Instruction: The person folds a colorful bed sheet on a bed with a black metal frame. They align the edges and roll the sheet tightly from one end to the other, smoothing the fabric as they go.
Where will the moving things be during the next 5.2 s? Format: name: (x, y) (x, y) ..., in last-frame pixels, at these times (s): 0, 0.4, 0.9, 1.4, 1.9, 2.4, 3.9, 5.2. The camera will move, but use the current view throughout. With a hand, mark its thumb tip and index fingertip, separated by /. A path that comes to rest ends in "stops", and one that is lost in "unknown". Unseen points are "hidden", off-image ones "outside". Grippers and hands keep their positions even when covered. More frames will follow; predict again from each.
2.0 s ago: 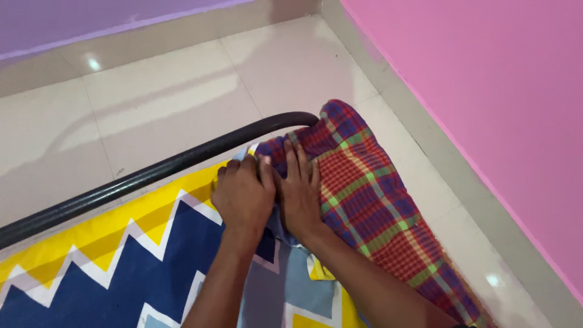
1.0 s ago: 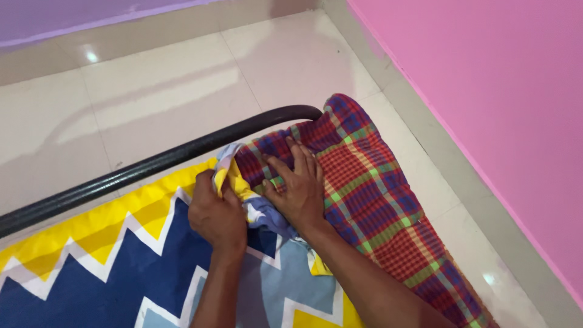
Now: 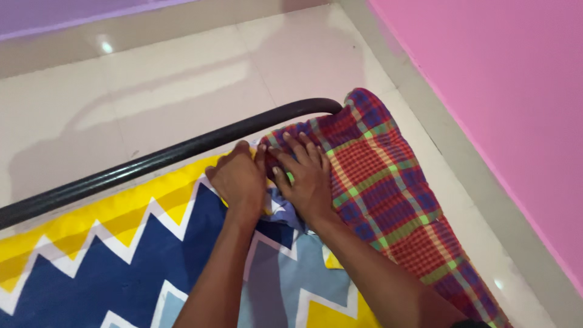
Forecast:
yellow and blue zigzag bed sheet: (169, 253) (170, 253) (160, 262) (147, 268) (149, 269) (152, 265) (102, 296) (104, 284)
left hand: (261, 146)/(247, 157) (207, 163)/(202, 174) (223, 168)/(222, 156) (233, 161)/(220, 156) (223, 155)/(217, 153) (196, 182)/(180, 163) (203, 179)/(171, 171) (188, 183)/(174, 175)
right hand: (275, 169)/(273, 147) (275, 171)/(272, 147) (256, 190)/(271, 147) (248, 177)/(244, 143) (240, 178)/(246, 144) (239, 181)/(245, 144) (214, 210)/(234, 166) (213, 202)/(227, 164)

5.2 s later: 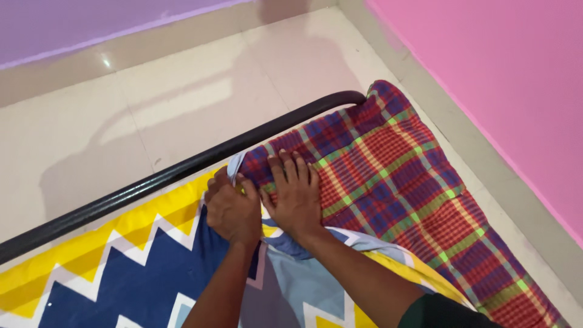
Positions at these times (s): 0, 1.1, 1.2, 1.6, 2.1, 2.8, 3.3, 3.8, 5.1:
yellow and blue zigzag bed sheet: (178, 269) (162, 295) (163, 296) (156, 303) (148, 299) (154, 289) (147, 291) (145, 291) (115, 324)
left hand: (239, 175)/(225, 170) (238, 177)/(223, 173) (238, 178)/(222, 174) (234, 176)/(224, 171) (243, 177)/(227, 160) (231, 168)/(221, 181) (199, 200)/(180, 197) (222, 175)/(206, 184) (197, 197)/(183, 209)
right hand: (262, 191)/(273, 155) (262, 193)/(271, 158) (262, 193)/(271, 159) (260, 191)/(266, 157) (259, 191)/(264, 158) (260, 192)/(266, 157) (261, 191)/(266, 157) (260, 192)/(265, 158) (226, 211)/(225, 175)

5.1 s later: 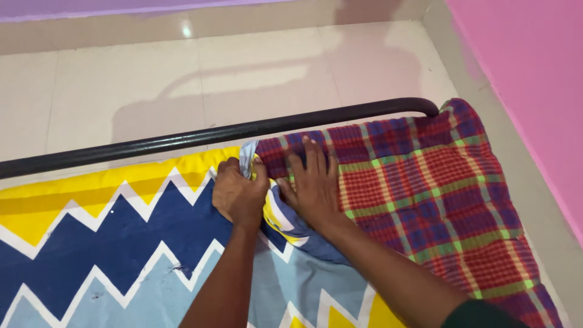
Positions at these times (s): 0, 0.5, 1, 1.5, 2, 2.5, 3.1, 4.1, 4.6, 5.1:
yellow and blue zigzag bed sheet: (164, 244) (150, 254) (127, 257) (132, 257) (138, 254) (121, 253) (127, 251) (100, 261) (76, 268) (72, 279)
left hand: (258, 160)/(241, 167) (258, 167)/(255, 146) (262, 154)/(246, 150) (245, 152)/(235, 155) (194, 175)/(184, 171) (222, 167)/(210, 163) (219, 164)/(207, 168) (191, 177)/(177, 166) stops
right hand: (278, 181)/(289, 147) (271, 169)/(285, 141) (266, 172)/(281, 140) (266, 171)/(280, 142) (269, 172)/(280, 144) (238, 177)/(255, 147) (239, 178)/(255, 148) stops

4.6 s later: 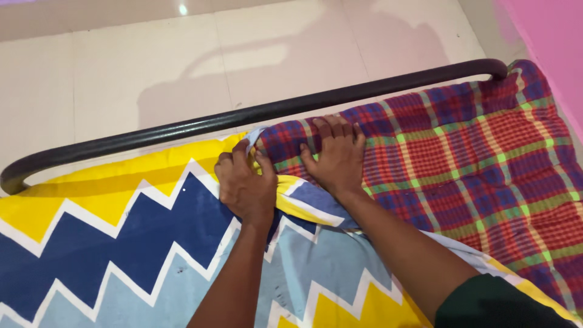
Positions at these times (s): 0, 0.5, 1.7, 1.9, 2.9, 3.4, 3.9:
yellow and blue zigzag bed sheet: (169, 241) (164, 252) (164, 256) (160, 259) (151, 262) stops
left hand: (258, 152)/(245, 141) (257, 151)/(245, 140) (259, 146)/(241, 140) (260, 146)/(237, 135) (247, 149)/(243, 157) (198, 164)/(188, 166) (242, 138)/(209, 141)
right hand: (303, 147)/(317, 119) (303, 147)/(317, 121) (271, 154)/(281, 122) (269, 154)/(281, 123) (270, 156)/(277, 126) (271, 153)/(278, 125) (275, 152)/(280, 126)

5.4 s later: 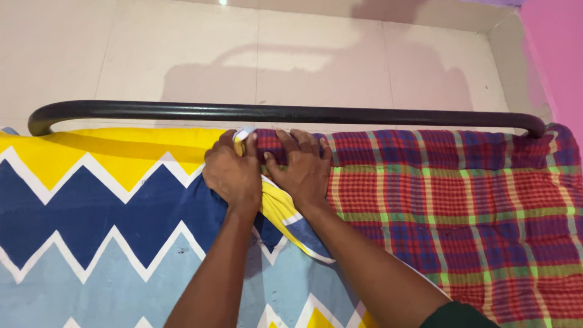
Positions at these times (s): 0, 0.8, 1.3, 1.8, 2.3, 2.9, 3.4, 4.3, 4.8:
yellow and blue zigzag bed sheet: (146, 230) (146, 220) (128, 218) (118, 215) (105, 214) (102, 209) (99, 209) (89, 215) (72, 219)
left hand: (252, 135)/(233, 135) (212, 158)/(207, 132) (227, 151)/(219, 133) (229, 144)/(218, 132) (227, 139)/(212, 146) (157, 152)/(156, 166) (215, 141)/(195, 140) (158, 153)/(138, 151) (161, 147)/(141, 147)
right hand: (267, 157)/(280, 131) (269, 156)/(279, 132) (246, 187)/(268, 146) (246, 160)/(257, 137) (244, 158)/(261, 132) (244, 157)/(265, 132) (245, 156)/(264, 132) stops

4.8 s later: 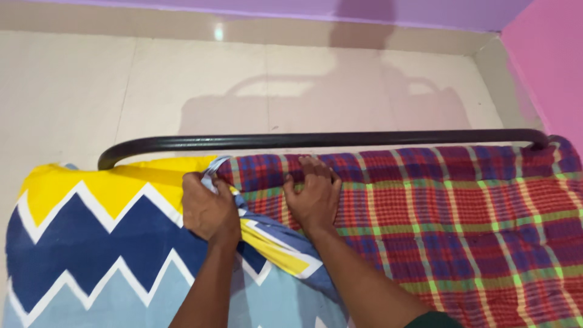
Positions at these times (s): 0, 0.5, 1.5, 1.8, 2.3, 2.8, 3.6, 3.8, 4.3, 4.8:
yellow and blue zigzag bed sheet: (146, 248) (154, 258) (127, 289) (125, 288) (125, 276) (126, 269) (124, 261) stops
left hand: (217, 177)/(199, 179) (217, 179)/(201, 183) (221, 170)/(200, 182) (218, 171)/(195, 176) (225, 178)/(214, 160) (229, 170)/(214, 179) (155, 185)/(165, 190) (180, 178)/(165, 181) (209, 167)/(189, 169) (144, 182)/(139, 197)
right hand: (288, 177)/(302, 158) (291, 180)/(302, 162) (269, 186)/(279, 157) (236, 193)/(256, 158) (243, 187)/(253, 158) (239, 187)/(247, 161) (237, 183)/(249, 158) stops

